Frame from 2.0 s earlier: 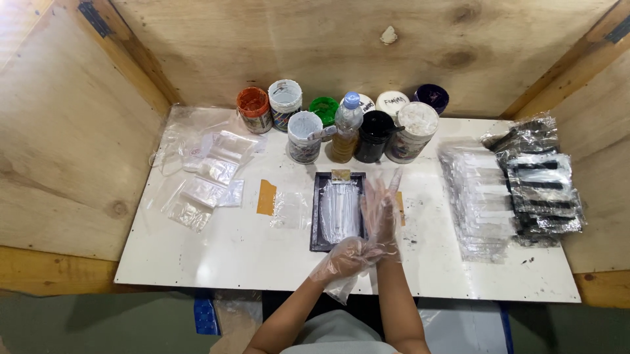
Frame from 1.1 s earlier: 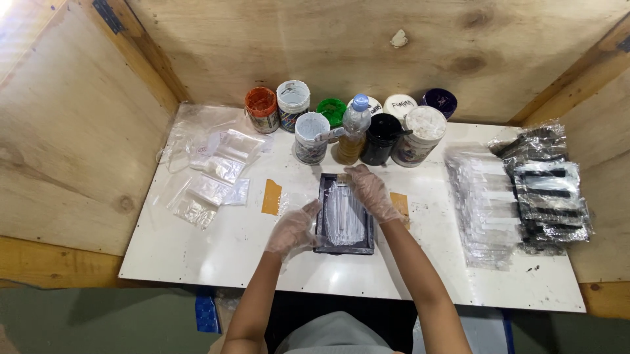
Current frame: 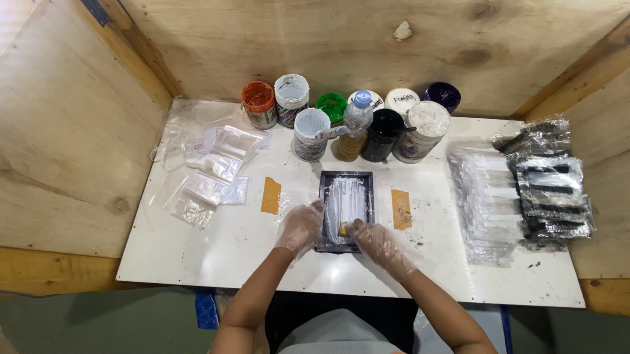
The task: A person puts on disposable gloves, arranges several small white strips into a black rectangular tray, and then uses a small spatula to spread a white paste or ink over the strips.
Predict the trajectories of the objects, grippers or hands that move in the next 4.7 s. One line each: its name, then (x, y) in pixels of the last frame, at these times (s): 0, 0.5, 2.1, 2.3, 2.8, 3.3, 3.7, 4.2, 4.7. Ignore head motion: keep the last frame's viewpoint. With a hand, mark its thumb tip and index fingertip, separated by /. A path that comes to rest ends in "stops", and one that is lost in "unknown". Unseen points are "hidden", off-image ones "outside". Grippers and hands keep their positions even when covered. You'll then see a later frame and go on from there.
black rectangular screen-printing frame: (345, 211) (345, 211) (345, 211) (345, 211) (343, 211) (338, 207) (306, 211) (296, 211) (314, 210)
small yellowish squeegee: (345, 229) (351, 208) (345, 174) (345, 174) (345, 174) (340, 168) (310, 172) (297, 171) (318, 173)
left hand: (321, 219)/(319, 219) (324, 230)/(322, 222) (321, 236)/(322, 209) (326, 226)/(314, 199) (326, 217)/(312, 203) (319, 220)/(310, 200) (288, 223)/(279, 205) (277, 223)/(269, 206) (294, 218)/(286, 200)
right hand: (357, 224)/(357, 232) (357, 212)/(350, 208) (385, 204)/(383, 199) (383, 204)/(384, 203) (379, 208)/(384, 205) (378, 208)/(383, 212) stops

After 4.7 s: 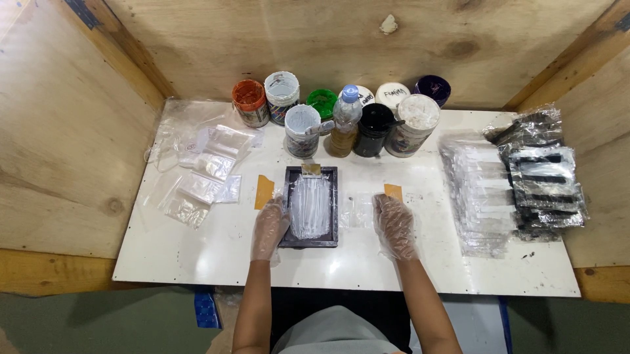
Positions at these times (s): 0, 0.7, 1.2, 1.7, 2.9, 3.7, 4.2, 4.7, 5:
small yellowish squeegee: (311, 169) (314, 170) (314, 170) (316, 174) (305, 224) (310, 222) (310, 204) (311, 169) (311, 169)
left hand: (290, 215)/(282, 197) (293, 217)/(282, 198) (292, 232)/(288, 195) (292, 229)/(290, 207) (280, 213)/(284, 211) (278, 210)/(282, 209) (276, 208)/(280, 207) stops
right hand: (374, 201)/(379, 209) (376, 201)/(379, 206) (356, 182)/(353, 181) (320, 176)/(320, 167) (310, 221)/(319, 222) (315, 227)/(321, 227) (307, 205)/(321, 207) (315, 168)/(313, 163) (312, 168)/(312, 165)

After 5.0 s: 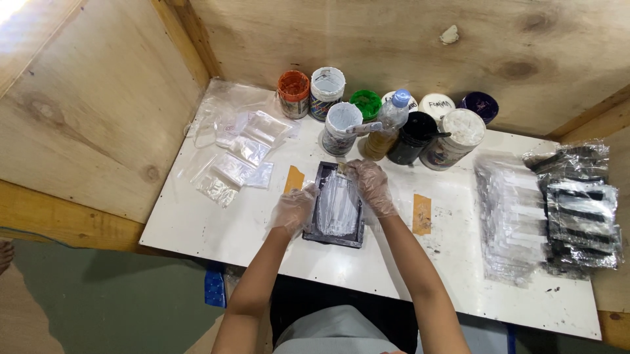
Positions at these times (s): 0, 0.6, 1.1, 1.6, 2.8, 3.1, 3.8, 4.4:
black rectangular screen-printing frame: (336, 205) (336, 205) (336, 205) (337, 205) (282, 195) (312, 202) (315, 199) (317, 200)
small yellowish squeegee: (344, 168) (348, 171) (348, 171) (348, 171) (286, 157) (321, 166) (323, 166) (330, 168)
left hand: (305, 196)/(308, 202) (303, 198)/(306, 204) (312, 214)/(321, 202) (319, 210)/(309, 199) (264, 202)/(257, 193) (293, 202)/(286, 192) (292, 196)/(284, 189) (302, 212)/(296, 191)
right hand: (344, 168)/(345, 164) (399, 182)/(396, 184) (415, 209)/(419, 225) (405, 205)/(409, 219) (399, 206)/(406, 210) (398, 208)/(400, 208) (401, 207)/(402, 208) (392, 192)/(389, 190)

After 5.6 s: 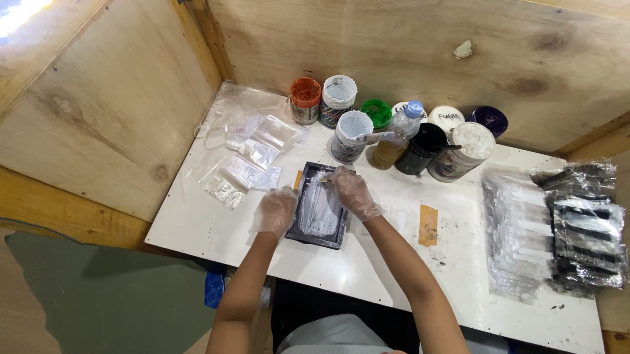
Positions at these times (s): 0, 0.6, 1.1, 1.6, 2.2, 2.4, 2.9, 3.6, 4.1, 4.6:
small yellowish squeegee: (327, 179) (316, 212) (329, 192) (321, 212) (329, 183) (321, 191) (315, 221) (328, 179) (328, 171) (331, 170)
right hand: (326, 181)/(332, 183) (320, 216)/(322, 218) (329, 192)/(339, 198) (325, 204)/(320, 224) (326, 186)/(335, 193) (320, 191)/(329, 197) (318, 217)/(321, 230) (327, 186)/(329, 179) (325, 172)/(326, 168) (335, 169)/(344, 157)

